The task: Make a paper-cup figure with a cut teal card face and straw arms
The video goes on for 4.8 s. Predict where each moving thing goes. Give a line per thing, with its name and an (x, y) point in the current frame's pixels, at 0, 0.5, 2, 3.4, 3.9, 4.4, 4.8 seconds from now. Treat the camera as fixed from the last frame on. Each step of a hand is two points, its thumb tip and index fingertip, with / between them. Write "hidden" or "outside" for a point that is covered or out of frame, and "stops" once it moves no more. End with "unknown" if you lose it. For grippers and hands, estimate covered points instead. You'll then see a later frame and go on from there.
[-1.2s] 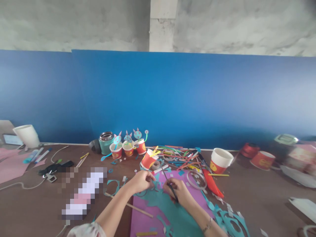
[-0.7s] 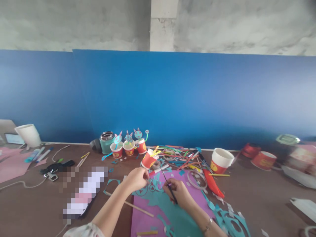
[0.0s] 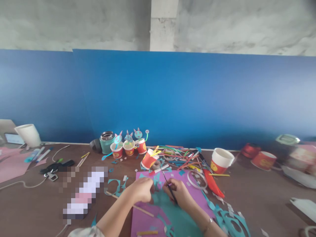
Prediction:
small teal card cutout: (157, 186) (158, 184) (160, 169) stops
left hand: (150, 203)/(154, 194) (150, 199)/(153, 198) (160, 171)/(155, 175) (163, 174)/(158, 180) (162, 173)/(157, 179) (161, 172)/(157, 179) (162, 173)/(158, 181)
right hand: (163, 186)/(164, 189) (169, 190)/(163, 183) (160, 187)/(160, 185) stops

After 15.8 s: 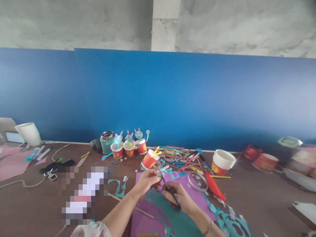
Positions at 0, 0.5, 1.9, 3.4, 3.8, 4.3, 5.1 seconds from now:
black-handled scissors: (168, 188) (167, 188) (167, 188) (171, 187) (166, 191) (146, 210) (146, 208)
large teal card sheet: (178, 219) (178, 219) (178, 219) (178, 219) (184, 225) (182, 208) (182, 205)
left hand: (163, 178)/(158, 178) (162, 178)/(158, 180) (161, 177)/(156, 180) (141, 183)/(138, 181) (144, 184)/(139, 189) (145, 184)/(143, 187) (146, 182)/(143, 187)
right hand: (160, 191)/(163, 195) (160, 192)/(162, 194) (160, 191)/(164, 194) (163, 186)/(165, 189) (162, 189)/(159, 201) (145, 198)/(138, 216) (141, 197)/(139, 211)

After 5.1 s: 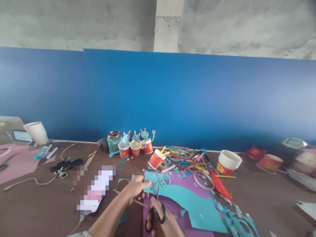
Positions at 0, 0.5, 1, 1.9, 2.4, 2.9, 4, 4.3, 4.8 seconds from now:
black-handled scissors: (156, 206) (159, 207) (159, 206) (163, 200) (165, 199) (165, 197) (168, 180) (173, 179) (173, 184)
large teal card sheet: (191, 203) (192, 203) (193, 200) (189, 203) (191, 204) (187, 223) (187, 217) stops
teal card face: (152, 186) (152, 185) (153, 186) (152, 185) (152, 188) (152, 191) (153, 177) (163, 178) (159, 168)
left hand: (154, 181)/(151, 185) (153, 182)/(151, 186) (155, 184)/(153, 188) (153, 183)/(149, 187) (154, 185)/(148, 188) (154, 187)/(146, 190) (151, 170)/(149, 176) (164, 175)/(162, 178) (162, 170)/(157, 178)
right hand: (151, 195)/(149, 208) (151, 196)/(153, 212) (154, 193)/(154, 213) (157, 198)/(159, 209) (158, 200)/(161, 207) (162, 203)/(163, 206) (161, 182)/(160, 183) (167, 179)/(170, 184) (166, 187)/(168, 190)

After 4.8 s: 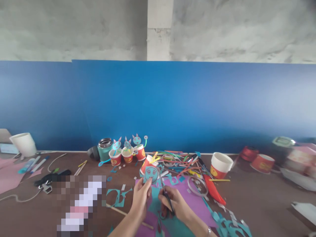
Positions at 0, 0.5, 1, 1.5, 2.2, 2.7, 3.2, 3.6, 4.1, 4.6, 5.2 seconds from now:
teal card face: (151, 175) (156, 179) stops
left hand: (153, 178)/(149, 186) (158, 182)/(154, 191) (158, 182)/(155, 193) (158, 182)/(156, 194) (157, 181)/(154, 188) (158, 181)/(153, 190) (157, 182)/(152, 189) (157, 181)/(153, 189) stops

